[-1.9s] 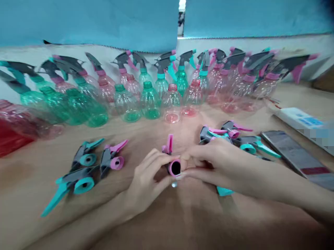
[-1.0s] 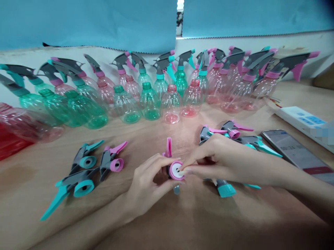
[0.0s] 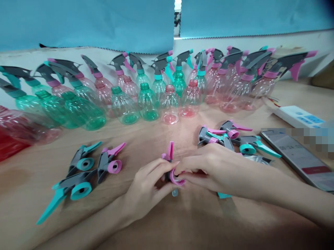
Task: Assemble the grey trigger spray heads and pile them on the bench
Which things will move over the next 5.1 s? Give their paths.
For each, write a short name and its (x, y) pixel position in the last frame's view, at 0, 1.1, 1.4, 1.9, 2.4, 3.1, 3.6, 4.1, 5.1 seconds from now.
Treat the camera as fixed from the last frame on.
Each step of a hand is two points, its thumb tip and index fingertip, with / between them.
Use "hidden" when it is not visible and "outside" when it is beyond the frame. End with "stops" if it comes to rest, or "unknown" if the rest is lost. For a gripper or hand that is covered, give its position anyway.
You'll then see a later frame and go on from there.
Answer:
grey spray head with pink trigger and collar: (174, 173) (160, 182) (88, 163) (86, 179) (94, 170) stops
grey spray head with pink trigger and collar: (205, 136) (205, 136) (205, 136) (205, 136) (205, 136) (199, 142) (174, 162) (172, 166) (174, 169)
left hand: (181, 184)/(180, 171) (162, 192)/(168, 169) (93, 173)/(101, 155) (96, 183)/(107, 164) (186, 160)/(191, 158) (203, 149)/(206, 145) (181, 173)/(181, 158) (178, 178)/(178, 163) (179, 178)/(181, 169)
right hand: (184, 178)/(177, 182) (184, 193)/(176, 196) (185, 196)/(181, 199) (215, 182)/(209, 175) (225, 150)/(222, 144) (223, 157)/(222, 149) (195, 173)/(188, 173) (184, 178)/(186, 182) (200, 180)/(184, 174)

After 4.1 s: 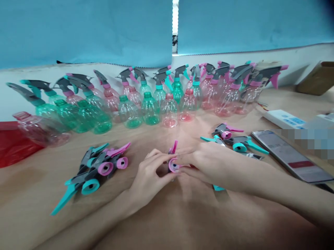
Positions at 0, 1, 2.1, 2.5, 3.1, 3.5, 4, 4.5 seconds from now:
left hand: (177, 173)/(177, 159) (178, 172)/(180, 164) (182, 176)/(179, 166) (182, 176)/(181, 162) (181, 173)/(179, 164) (179, 172)/(178, 165) (181, 174)/(180, 164) (178, 173)/(181, 160)
right hand: (183, 169)/(185, 174) (197, 173)/(182, 168) (183, 170)/(187, 172) (179, 171)/(184, 162) (179, 174)/(182, 164) (178, 172)/(183, 166) (182, 171)/(182, 166) unknown

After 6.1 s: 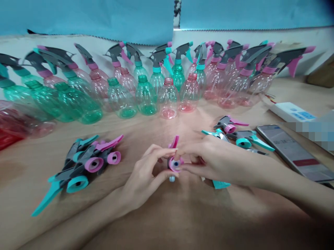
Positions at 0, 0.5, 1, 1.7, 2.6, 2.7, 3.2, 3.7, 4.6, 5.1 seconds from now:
grey spray head with pink trigger and collar: (174, 162) (175, 165) (174, 162) (173, 161) (172, 163) (172, 163) (173, 164) (173, 164) (169, 163) (164, 161)
left hand: (176, 170)/(177, 153) (179, 176)/(178, 154) (177, 173)/(180, 159) (177, 171)/(179, 159) (178, 173)/(179, 161) (179, 174)/(178, 161) (179, 175)/(180, 164) (178, 175)/(180, 161) (179, 173)/(177, 158) (173, 167)/(171, 158)
right hand: (184, 166)/(184, 170) (183, 167)/(187, 168) (182, 165)/(190, 168) (180, 166)/(183, 170) (183, 164)/(182, 169) (183, 164)/(182, 169) (183, 165)/(180, 170) (185, 164)/(181, 168) (183, 168)/(198, 179) (176, 165)/(176, 171)

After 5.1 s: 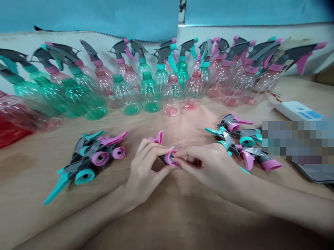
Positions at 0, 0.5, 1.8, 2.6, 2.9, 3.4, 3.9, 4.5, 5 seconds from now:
grey spray head with pink trigger and collar: (168, 156) (111, 154) (109, 138) (112, 134) stops
grey spray head with teal trigger and collar: (222, 177) (222, 177) (222, 177) (207, 180) (221, 181) (201, 170) (179, 163) (169, 160) (171, 157)
left hand: (176, 162)/(175, 154) (120, 162)/(119, 143) (125, 158)/(124, 137) (189, 172)/(213, 174) (206, 198)/(231, 187) (201, 180)/(203, 172) (183, 164)/(178, 155) (181, 167)/(176, 154) (181, 166)/(176, 154)
right hand: (180, 161)/(180, 166) (185, 180)/(177, 183) (215, 191)/(201, 168) (233, 159)/(224, 144) (224, 151)/(214, 140) (215, 150)/(208, 138) (194, 155)/(193, 163) (181, 157)/(178, 168) (181, 158)/(177, 159)

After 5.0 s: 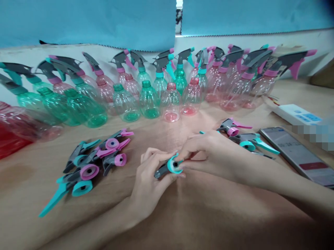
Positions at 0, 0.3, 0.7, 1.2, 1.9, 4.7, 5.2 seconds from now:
grey spray head with teal trigger and collar: (171, 166) (172, 167) (176, 170) (179, 172) (175, 169) (175, 173) (178, 170)
left hand: (182, 174)/(177, 161) (183, 174)/(178, 164) (187, 176)/(181, 171) (187, 178)/(186, 178) (187, 181)/(181, 163) (189, 181)/(184, 170) (189, 181)/(191, 163)
right hand: (182, 166)/(178, 167) (181, 167)/(177, 166) (184, 170)/(183, 174) (193, 168)/(184, 177) (185, 158)/(183, 163) unknown

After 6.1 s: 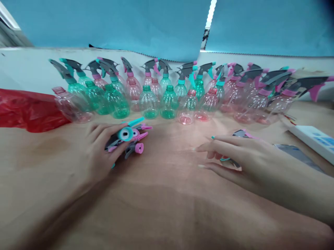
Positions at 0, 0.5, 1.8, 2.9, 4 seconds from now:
grey spray head with teal trigger and collar: (122, 136) (133, 144) (136, 136) stops
grey spray head with teal trigger and collar: (227, 145) (227, 145) (199, 148) (182, 146) (184, 149)
left hand: (131, 139)/(131, 126) (144, 152)/(147, 137) (204, 153)/(204, 146) (186, 151)/(190, 142) (188, 156)/(191, 146)
right hand: (210, 167)/(203, 159) (237, 182)/(224, 167) (241, 134)/(235, 129) (186, 146)/(185, 140) (200, 152)/(195, 152)

